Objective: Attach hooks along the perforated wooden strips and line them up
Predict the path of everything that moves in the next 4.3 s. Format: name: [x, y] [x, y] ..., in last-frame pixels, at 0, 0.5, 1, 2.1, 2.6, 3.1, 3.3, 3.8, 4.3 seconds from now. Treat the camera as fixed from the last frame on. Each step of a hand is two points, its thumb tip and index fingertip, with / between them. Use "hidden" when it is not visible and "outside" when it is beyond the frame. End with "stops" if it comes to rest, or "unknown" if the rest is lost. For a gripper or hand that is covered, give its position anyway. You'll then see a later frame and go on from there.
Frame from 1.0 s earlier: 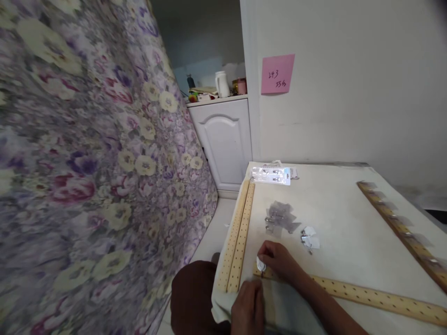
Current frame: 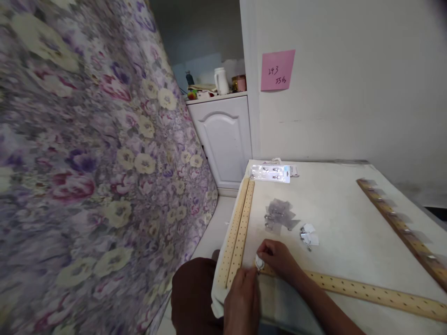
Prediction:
white adhesive hook: hidden hidden hidden hidden [307, 237] [313, 238] [301, 249] [292, 273] [293, 277]
left hand: [255, 285]/[260, 270] [251, 277]/[261, 264] [255, 271]/[262, 272] [250, 278]/[259, 268] unknown
right hand: [261, 254]/[261, 258] [261, 254]/[260, 258] [264, 264]/[260, 258] [280, 256]/[277, 254] [313, 250]/[313, 250] [315, 250]/[316, 254] [309, 267]/[309, 270] [299, 295]/[303, 301] [297, 271]/[294, 271]

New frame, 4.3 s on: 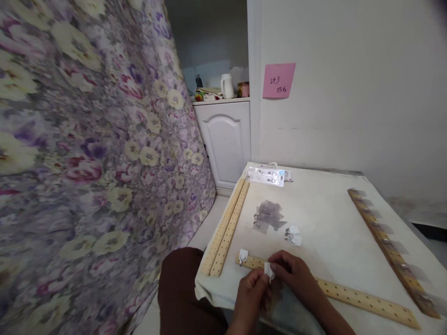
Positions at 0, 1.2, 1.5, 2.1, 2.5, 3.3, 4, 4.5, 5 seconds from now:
white adhesive hook: [269, 270] [262, 260] [261, 261] [262, 262] stops
left hand: [270, 272]/[269, 286] [261, 280]/[264, 282] [260, 277]/[263, 280] [260, 279]/[263, 280] [261, 279]/[265, 280] [264, 279]/[267, 278] [263, 279]/[267, 276] [261, 282]/[264, 275] [261, 281]/[266, 281]
right hand: [273, 265]/[271, 266] [265, 254]/[265, 257] [265, 255]/[266, 259] [266, 256]/[267, 259] [269, 257]/[270, 260] [270, 256]/[268, 260] [269, 264]/[269, 259] stops

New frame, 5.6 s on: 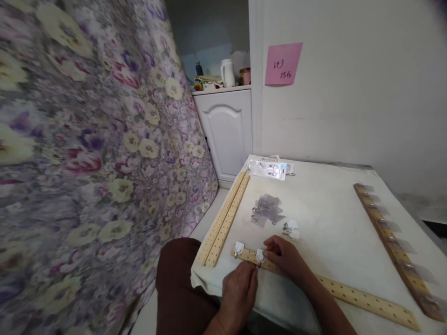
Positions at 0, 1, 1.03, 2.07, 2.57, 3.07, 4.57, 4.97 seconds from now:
perforated wooden strip: [318, 281] [322, 279] [321, 279] [303, 263] stops
white adhesive hook: hidden hidden hidden [292, 229] [290, 232] [290, 251] [284, 249] [284, 248]
right hand: [267, 253]/[265, 247] [298, 267]/[297, 262] [297, 267]/[295, 262] [300, 236]/[297, 231] [297, 239]/[296, 239] [293, 248]/[293, 249] [289, 244]/[284, 244] [290, 244]/[285, 244]

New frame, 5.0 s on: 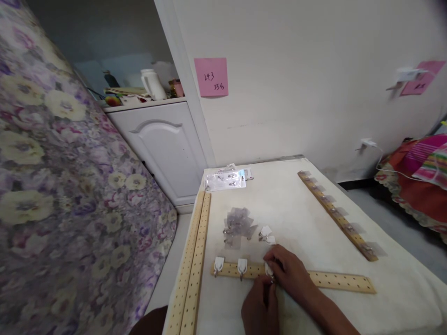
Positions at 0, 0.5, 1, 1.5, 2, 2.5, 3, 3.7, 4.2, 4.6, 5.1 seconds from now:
left hand: [270, 286]/[273, 284] [270, 289]/[270, 282] [264, 291]/[269, 278] [264, 292]/[268, 278] [264, 293]/[269, 278] [265, 295]/[269, 274] [267, 292]/[269, 272] [267, 291]/[271, 274] [265, 291]/[271, 275] [263, 289]/[271, 274] [259, 288]/[263, 275]
right hand: [273, 262]/[269, 264] [279, 278]/[267, 264] [279, 274]/[266, 264] [280, 274]/[266, 263] [280, 273]/[266, 264] [280, 273]/[266, 264] [280, 274]/[266, 263] [277, 271]/[267, 264] [277, 269]/[269, 265] [277, 271]/[268, 264] [291, 269]/[285, 257]

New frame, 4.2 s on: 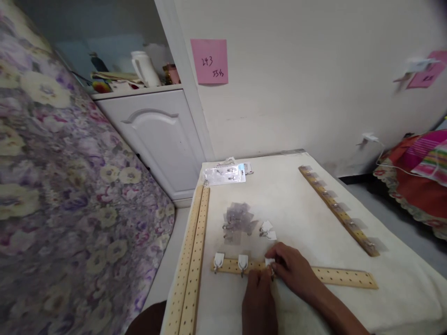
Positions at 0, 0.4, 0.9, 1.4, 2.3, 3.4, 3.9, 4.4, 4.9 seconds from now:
white adhesive hook: hidden hidden hidden hidden [270, 238] [322, 286] [312, 270] [306, 270] [305, 271]
left hand: [265, 287]/[272, 270] [264, 285]/[272, 270] [261, 285]/[265, 272] [258, 290]/[266, 291] [260, 293]/[267, 293] [312, 290]/[308, 295] [309, 307]/[314, 309] [308, 303]/[314, 306] [308, 307]/[315, 308]
right hand: [278, 265]/[270, 261] [278, 267]/[269, 260] [293, 266]/[286, 254] [298, 282]/[292, 274] [276, 243]/[274, 235] [326, 289]/[314, 277] [309, 261]/[303, 261] [305, 263]/[298, 263] [304, 262]/[296, 262]

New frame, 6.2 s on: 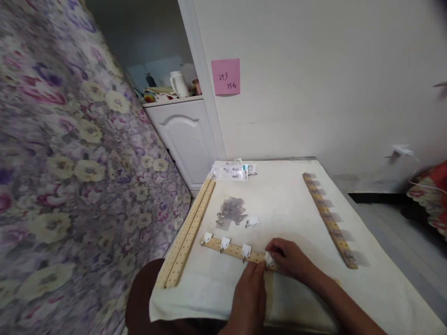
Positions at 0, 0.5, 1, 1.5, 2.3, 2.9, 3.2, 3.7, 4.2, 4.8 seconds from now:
white adhesive hook: [253, 221] [253, 221] [253, 221] [253, 221] [253, 221] [263, 224] [268, 225] [277, 228] [290, 254] [295, 264]
left hand: [261, 282]/[270, 263] [262, 281]/[269, 262] [261, 276]/[270, 261] [260, 276]/[270, 263] [240, 239]/[246, 235] [252, 221]/[252, 220] [255, 222]/[258, 222] [280, 229]/[278, 231] [284, 255]/[285, 240] [293, 303]/[297, 288]
right hand: [274, 253]/[267, 253] [274, 252]/[267, 253] [275, 255]/[268, 254] [274, 260]/[269, 255] [313, 215]/[308, 212] [303, 220]/[299, 219] [300, 223]/[297, 222] [285, 231]/[283, 230] [293, 249]/[292, 249] [300, 260]/[298, 259]

